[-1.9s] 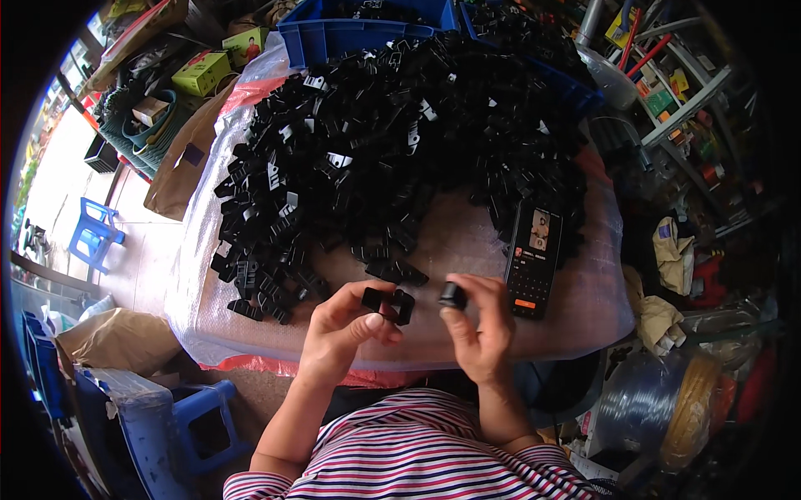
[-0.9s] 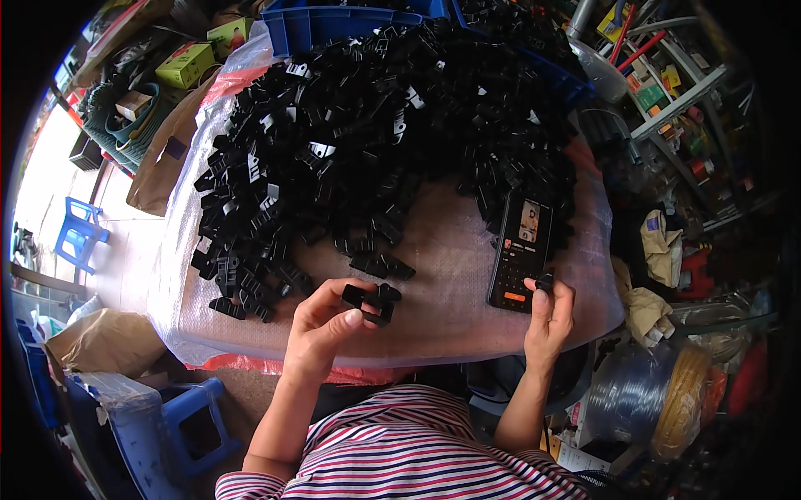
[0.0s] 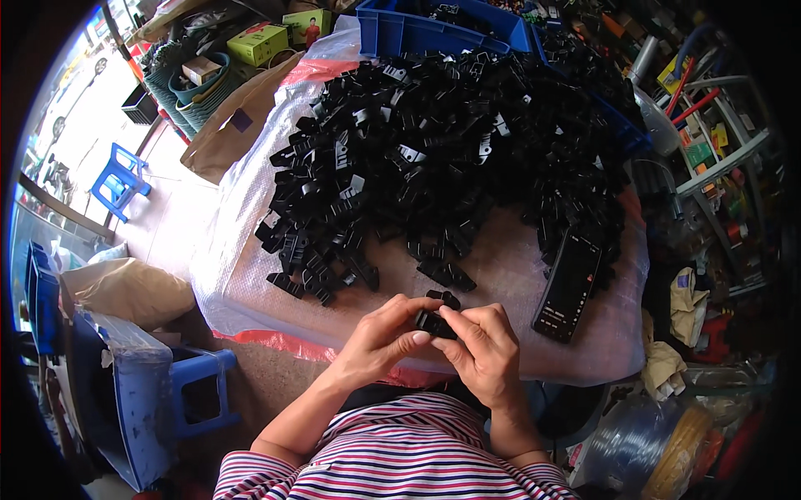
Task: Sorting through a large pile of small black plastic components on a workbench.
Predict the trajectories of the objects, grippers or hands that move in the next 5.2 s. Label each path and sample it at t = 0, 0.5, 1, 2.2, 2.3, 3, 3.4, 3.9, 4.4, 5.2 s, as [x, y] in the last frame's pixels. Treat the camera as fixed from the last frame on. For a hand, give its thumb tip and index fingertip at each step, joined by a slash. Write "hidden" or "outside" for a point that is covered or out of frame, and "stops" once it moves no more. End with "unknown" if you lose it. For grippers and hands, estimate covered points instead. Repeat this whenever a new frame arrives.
black plastic frame: [429, 321] [400, 330] hidden hidden hidden hidden hidden hidden hidden hidden
black plastic insert: [443, 327] [411, 335] hidden hidden hidden hidden hidden hidden hidden hidden
black plastic insert: [458, 279] [458, 279] [462, 278] [427, 324] [421, 348] hidden hidden hidden hidden hidden
black plastic insert: [443, 299] [443, 299] [443, 299] [443, 299] [443, 299] [449, 305] [463, 299] [466, 321] [452, 320] [420, 340]
black plastic frame: hidden hidden [365, 285] [396, 332] [391, 355] [234, 314] [355, 297] [346, 317] hidden hidden
black plastic frame: hidden hidden hidden hidden hidden hidden [400, 308] [400, 308] [393, 324] [380, 340]
left hand: [431, 340]/[434, 304] [384, 330]/[401, 309] [352, 287]/[375, 262] [426, 342]/[419, 299] [422, 364]/[418, 324] [245, 312]/[231, 280] [364, 292]/[361, 264] [373, 325]/[370, 289] [398, 321]/[394, 297] [411, 349]/[394, 320]
right hand: [434, 341]/[444, 309] [431, 330]/[441, 309] [463, 290]/[473, 270] [419, 341]/[434, 307] [415, 365]/[426, 331] [445, 312]/[446, 290] [448, 304]/[465, 289] [459, 332]/[472, 308] [445, 335]/[457, 306] [415, 360]/[420, 326]

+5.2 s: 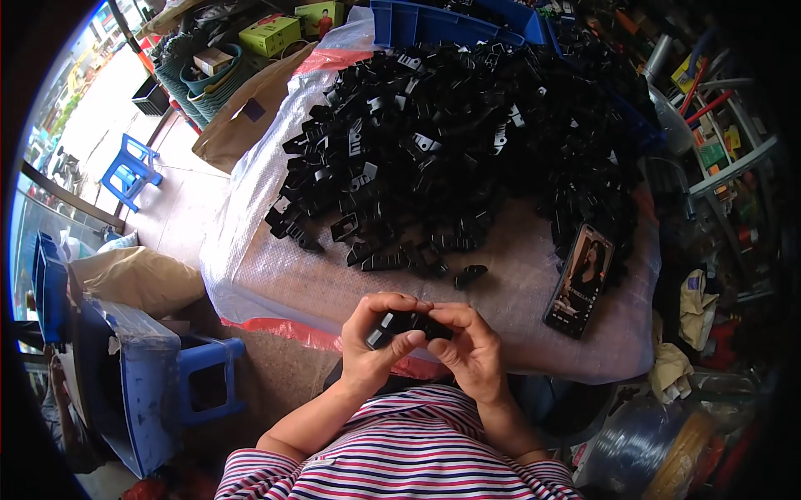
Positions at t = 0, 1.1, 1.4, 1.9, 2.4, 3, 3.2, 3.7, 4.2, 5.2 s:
black plastic insert: [469, 276] [470, 270] [475, 275] [453, 318] [469, 307] [426, 320] hidden hidden hidden hidden
black plastic frame: hidden hidden [369, 247] [430, 317] [441, 301] [413, 318] [379, 305] hidden hidden hidden
black plastic frame: hidden hidden hidden hidden hidden hidden [431, 264] [429, 268] [423, 273] [426, 292]
left hand: [422, 337]/[406, 307] outside [386, 236]/[389, 221] [428, 324]/[441, 294] [437, 314]/[446, 284] [426, 335]/[428, 302] [369, 308]/[386, 288] [402, 296]/[424, 264] [399, 312]/[427, 273] [410, 297]/[420, 268]
right hand: [426, 348]/[433, 314] [467, 292]/[477, 261] [473, 288]/[481, 267] [449, 331]/[471, 317] [460, 319]/[475, 289] [434, 334]/[439, 315] [414, 321]/[424, 295] [472, 250]/[474, 225] [480, 263]/[475, 237] [485, 264]/[489, 238]

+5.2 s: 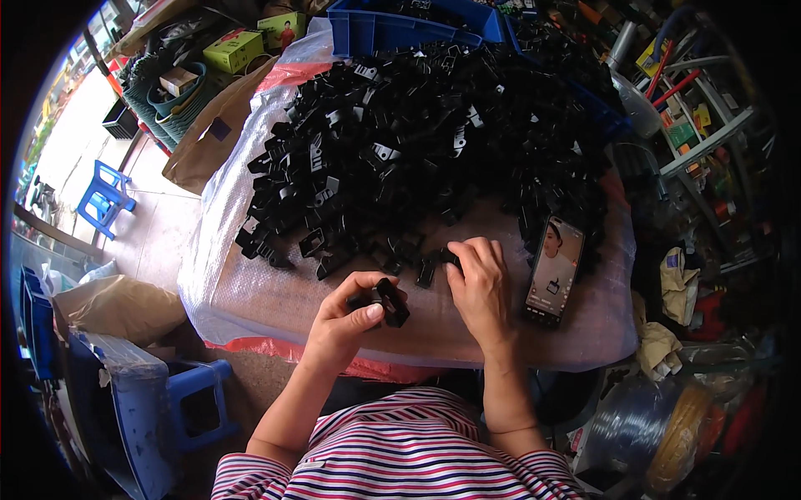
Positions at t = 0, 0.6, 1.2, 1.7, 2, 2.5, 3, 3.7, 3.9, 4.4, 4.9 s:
black plastic frame: [390, 302] [388, 300] [392, 299] [389, 311] [393, 312] [375, 320] hidden hidden hidden hidden hidden
black plastic insert: [449, 256] [454, 268] [449, 286] [406, 321] [411, 319] [393, 322] hidden hidden hidden hidden hidden
black plastic frame: [425, 270] [425, 270] [425, 270] [425, 270] [425, 270] [425, 270] [429, 263] [381, 296] [380, 297] [390, 297] [396, 300]
black plastic insert: hidden hidden hidden hidden hidden hidden hidden [471, 210] [455, 266] [452, 265] [412, 308]
left hand: [377, 309]/[385, 279] [377, 306]/[385, 277] [383, 306]/[390, 274] [386, 322]/[394, 289] [384, 321]/[391, 291] [386, 332]/[382, 298] [349, 322]/[364, 267] [370, 301]/[378, 274] [367, 303]/[376, 274] [381, 305]/[383, 273] [396, 317]/[398, 280]
right hand: [452, 267]/[453, 242] [455, 290]/[464, 271] [444, 307]/[455, 282] [397, 334]/[411, 312] [403, 333]/[416, 307] [395, 338]/[406, 302] [427, 283]/[432, 257] [471, 219]/[472, 199] [457, 271]/[459, 259] [446, 278]/[457, 264] [414, 324]/[419, 292]

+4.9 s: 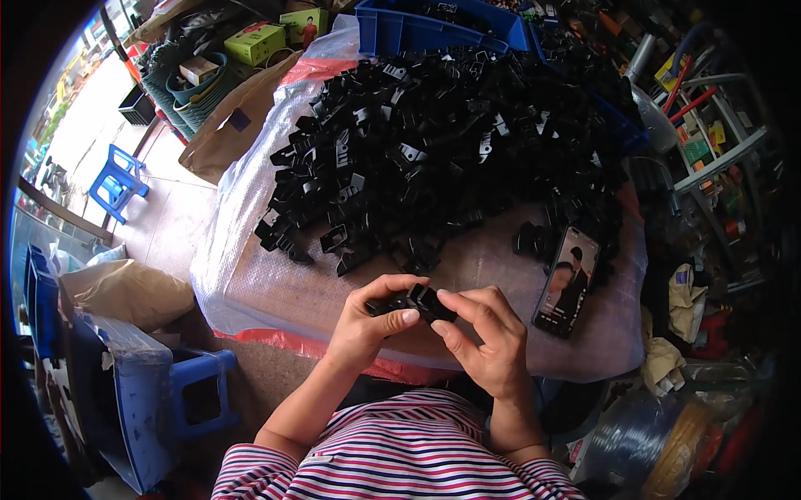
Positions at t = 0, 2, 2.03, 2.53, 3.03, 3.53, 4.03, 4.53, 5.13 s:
black plastic frame: hidden [464, 282] [458, 285] [444, 272] [454, 281] [435, 298] [428, 300] hidden hidden
black plastic insert: hidden [526, 229] [526, 229] [518, 238] [498, 258] [456, 298] [438, 304] hidden hidden
black plastic frame: hidden [535, 241] [535, 241] [535, 241] [535, 241] [535, 241] [535, 241] [432, 296] [418, 291]
left hand: [420, 317]/[424, 280] [444, 260]/[450, 245] [447, 267]/[451, 244] [446, 280]/[449, 258] [453, 296]/[456, 265] [443, 319]/[444, 288] [415, 287]/[432, 275] [422, 305]/[432, 282] [405, 295]/[412, 270]
right hand: [439, 325]/[447, 294] [485, 263]/[481, 247] [478, 268]/[474, 252] [512, 243]/[518, 227] [491, 274]/[499, 256] [448, 315]/[455, 293] [464, 297]/[471, 269] [445, 313]/[460, 284] [503, 217]/[501, 203]

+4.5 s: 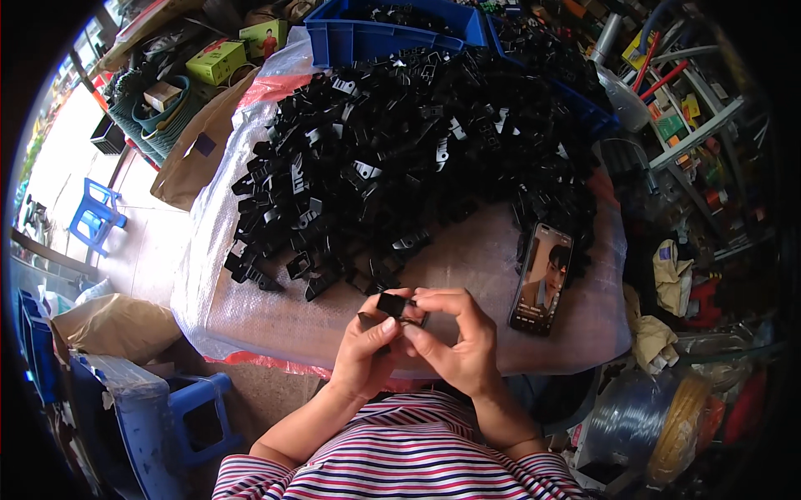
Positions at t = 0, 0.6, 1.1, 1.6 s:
black plastic frame: [402, 309] [387, 305] [384, 303] [398, 302]
black plastic insert: hidden [464, 210] [445, 279] [416, 305]
left hand: [389, 322]/[399, 296] [371, 314]/[378, 287] [371, 313]/[376, 287] [397, 319]/[395, 288]
right hand: [413, 327]/[424, 298] [468, 219]/[464, 206] [448, 284]/[453, 265] [411, 323]/[420, 291]

